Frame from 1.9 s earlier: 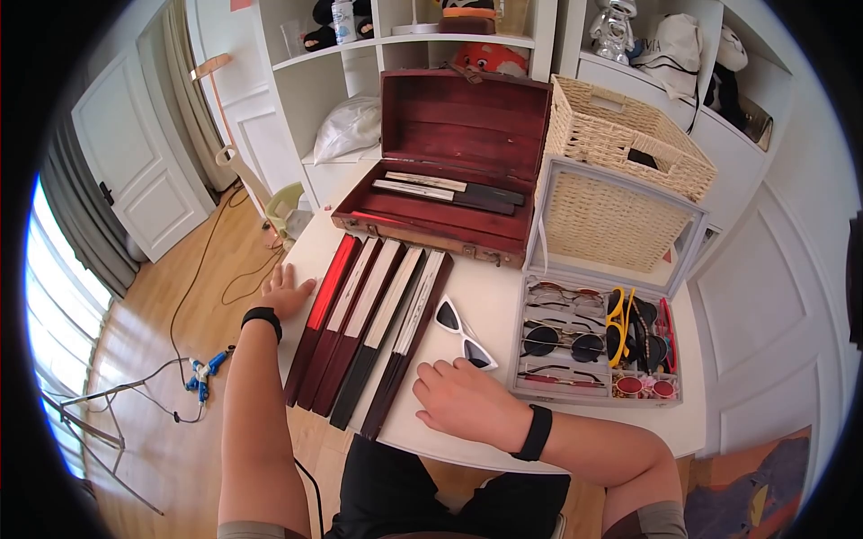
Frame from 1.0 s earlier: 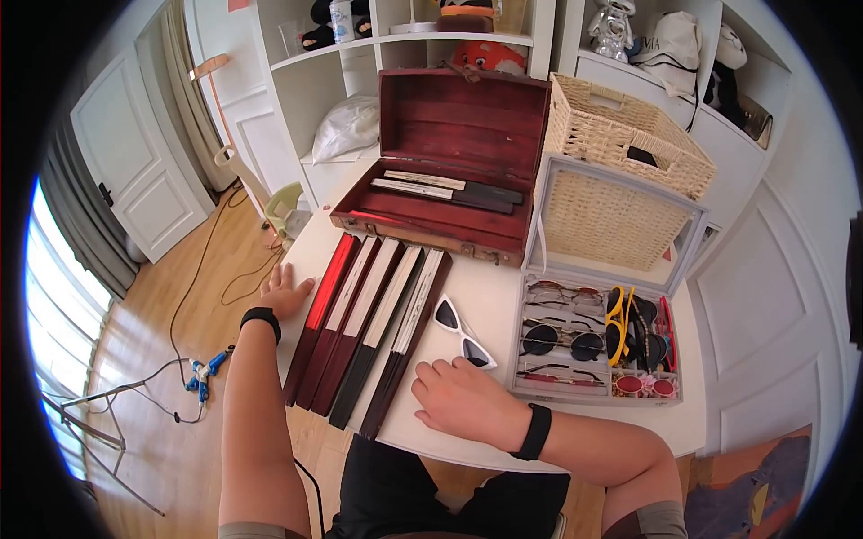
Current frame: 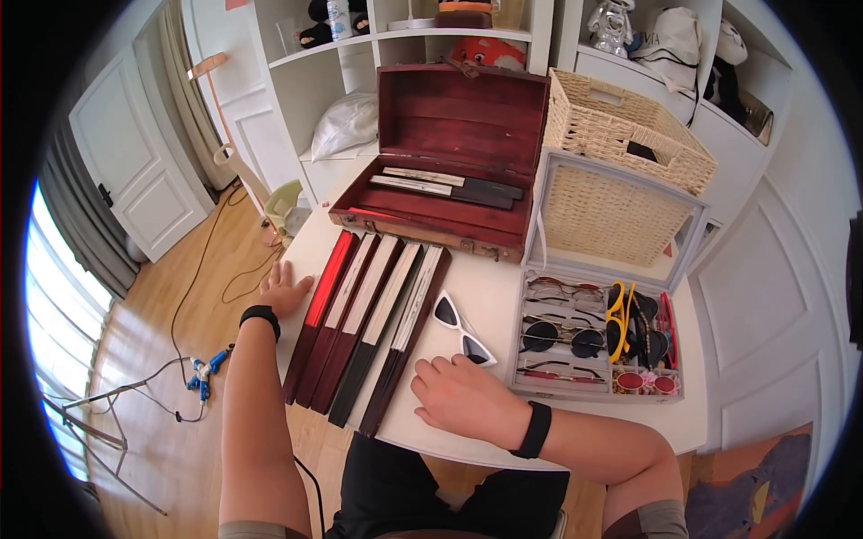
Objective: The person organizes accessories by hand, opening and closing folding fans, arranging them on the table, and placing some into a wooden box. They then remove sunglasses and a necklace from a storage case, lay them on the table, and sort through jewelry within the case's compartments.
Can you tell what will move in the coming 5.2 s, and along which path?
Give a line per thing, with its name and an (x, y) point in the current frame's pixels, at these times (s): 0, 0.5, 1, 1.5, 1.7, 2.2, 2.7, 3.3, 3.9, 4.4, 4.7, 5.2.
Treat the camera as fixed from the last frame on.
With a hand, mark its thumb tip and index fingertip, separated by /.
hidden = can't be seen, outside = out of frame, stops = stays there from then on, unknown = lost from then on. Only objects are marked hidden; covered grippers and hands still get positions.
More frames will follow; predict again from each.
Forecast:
white cat-eye sunglasses: (461, 330) (461, 330) (454, 318) (452, 327) (451, 326) (445, 332) (469, 303) (577, 232) (616, 229) (634, 223) (686, 227) (676, 312)
right hand: (424, 409)/(433, 392) (424, 410)/(434, 393) (458, 360)/(466, 336) (470, 352)/(470, 348) (471, 348)/(469, 347) (470, 354)/(466, 349) (493, 329)/(490, 317) (581, 254)/(565, 218) (614, 245)/(612, 236) (635, 238)/(634, 215) (682, 244)/(686, 224) (674, 316)/(681, 310)

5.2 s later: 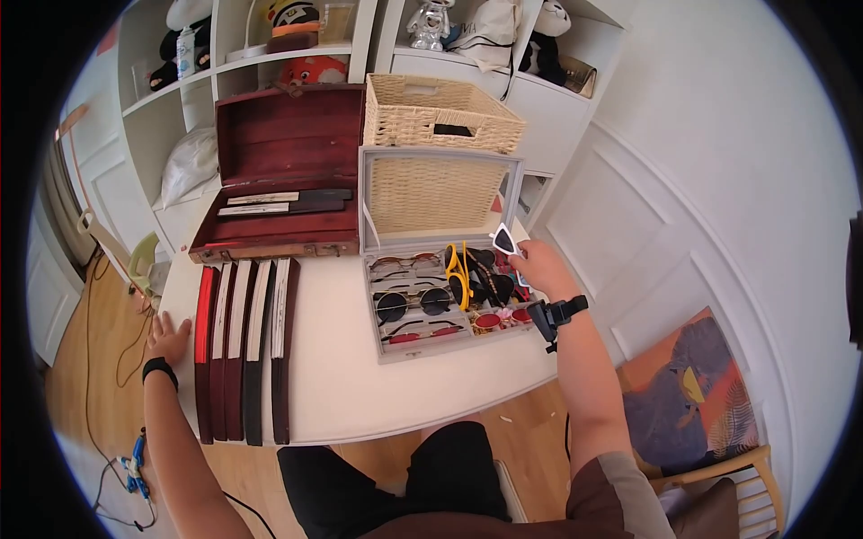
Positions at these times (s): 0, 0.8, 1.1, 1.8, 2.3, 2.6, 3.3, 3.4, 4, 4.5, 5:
bright red folding fan: (202, 353) (202, 353) (202, 353) (202, 353) (204, 350) (214, 364) (221, 375) (222, 374) (213, 359) (212, 352) (211, 351)
maroon and white folding fan: (218, 352) (218, 352) (218, 352) (218, 352) (219, 351) (230, 354) (236, 361) (237, 360) (230, 352) stops
maroon and cream folding fan: (235, 350) (235, 350) (235, 350) (235, 350) (235, 349) (248, 350) (254, 355) (255, 355) (248, 350) stops
black and white folding fan: (254, 352) (254, 352) (254, 352) (254, 352) (254, 351) (267, 352) (278, 354) (278, 355) (273, 352) stops
dark brown patterned folding fan: (279, 350) (279, 350) (279, 350) (279, 350) (280, 347) (284, 348) (302, 352) (301, 351) (292, 350) stops
right hand: (512, 257)/(518, 251) (501, 258)/(511, 251) (349, 338)/(349, 315) (277, 439)/(260, 407) (280, 408)/(273, 366) (288, 418)/(278, 375) (324, 450)/(314, 397) (322, 446)/(311, 395) (313, 444)/(297, 392) (305, 446)/(291, 395) (305, 446)/(291, 395)

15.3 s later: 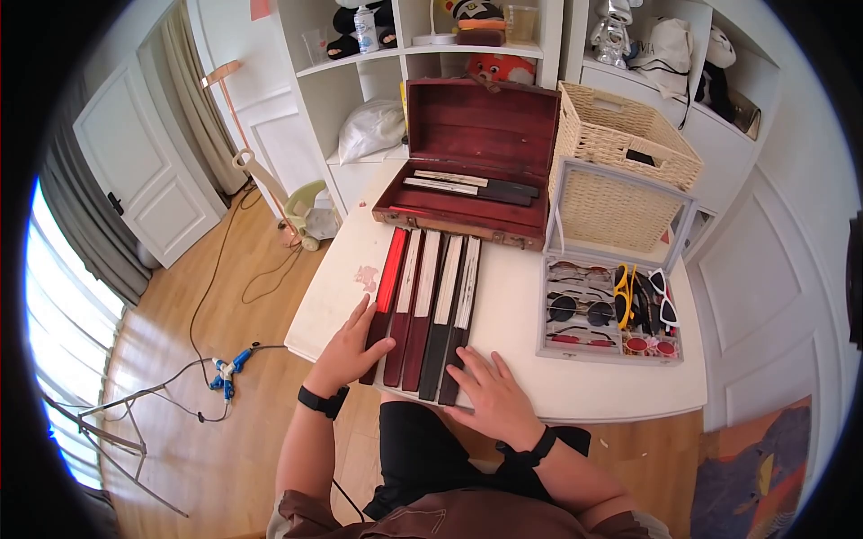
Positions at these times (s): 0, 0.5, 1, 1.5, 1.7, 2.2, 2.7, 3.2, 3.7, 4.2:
dark brown and white folding fan: (469, 190) (469, 190) (469, 190) (469, 190) (469, 190) (489, 202) (487, 203) (466, 203) (474, 177) (480, 308)
black and beige folding fan: (479, 182) (479, 182) (479, 182) (479, 182) (479, 182) (494, 188) (493, 190) (486, 199) (487, 170) (499, 306)
left hand: (390, 338)/(371, 300) (423, 288)/(413, 253) (481, 213)/(476, 205) (480, 194)/(483, 189) (484, 197)/(486, 191) (487, 201)/(492, 185) (485, 202)/(493, 181) (481, 203)/(488, 190) (474, 183)/(483, 169) (485, 321)/(507, 308)

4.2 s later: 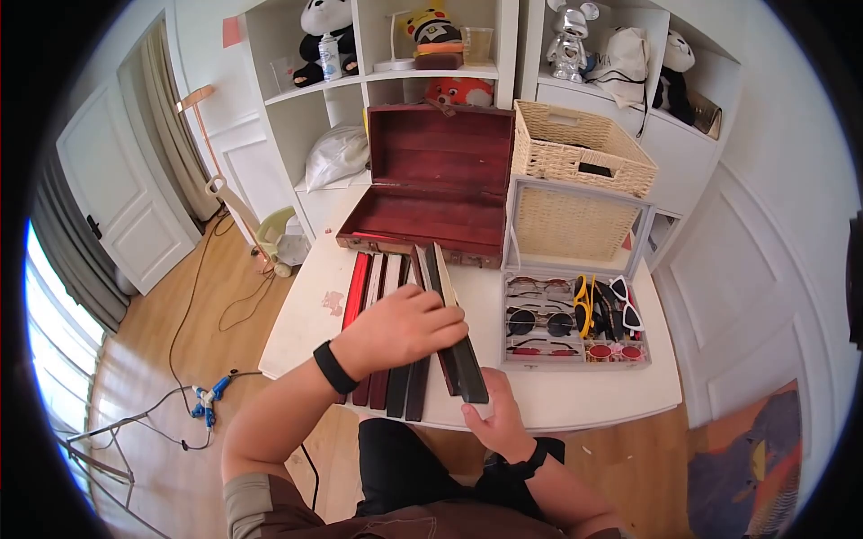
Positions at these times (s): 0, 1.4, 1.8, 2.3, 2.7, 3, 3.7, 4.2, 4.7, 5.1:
bright red folding fan: (351, 315) (351, 315) (351, 315) (351, 315) (351, 315) (351, 315) (336, 324) (333, 324) (319, 325) (312, 324)
maroon and white folding fan: (372, 290) (372, 290) (372, 290) (372, 290) (372, 290) (372, 290) (348, 330) (347, 328) (335, 327) (328, 325)
maroon and cream folding fan: (390, 283) (390, 283) (390, 283) (390, 283) (390, 283) (390, 283) (365, 335) (364, 332) (351, 330) (345, 328)
black and white folding fan: (398, 384) (398, 384) (398, 384) (398, 384) (398, 384) (398, 384) (383, 339) (382, 336) (368, 335) (363, 333)
dark brown patterned folding fan: (417, 387) (417, 387) (417, 387) (417, 387) (417, 387) (417, 387) (403, 341) (400, 339) (385, 338) (379, 335)
dark brown and white folding fan: (438, 326) (440, 348) (440, 352) (437, 359) (437, 358) (431, 356) (420, 353) (417, 351) (402, 348) (395, 344)
black and beige folding fan: (453, 323) (457, 357) (460, 358) (460, 361) (459, 361) (452, 359) (443, 354) (438, 353) (422, 351) (415, 349)
left hand: (438, 337)/(458, 324) (438, 385)/(459, 367) (427, 390)/(454, 370) (435, 435)/(443, 399) (436, 444)/(441, 397) (438, 443)/(437, 393) (373, 387)/(356, 347) (365, 386)/(347, 354) (354, 381)/(337, 352) (413, 401)/(398, 359)
right hand: (464, 409)/(473, 373) (459, 419)/(465, 383) (455, 416)/(461, 384) (453, 414)/(461, 385) (455, 418)/(459, 387) (451, 413)/(456, 380) (433, 411)/(446, 377) (426, 410)/(440, 377) (414, 406)/(425, 375) (423, 406)/(429, 374)

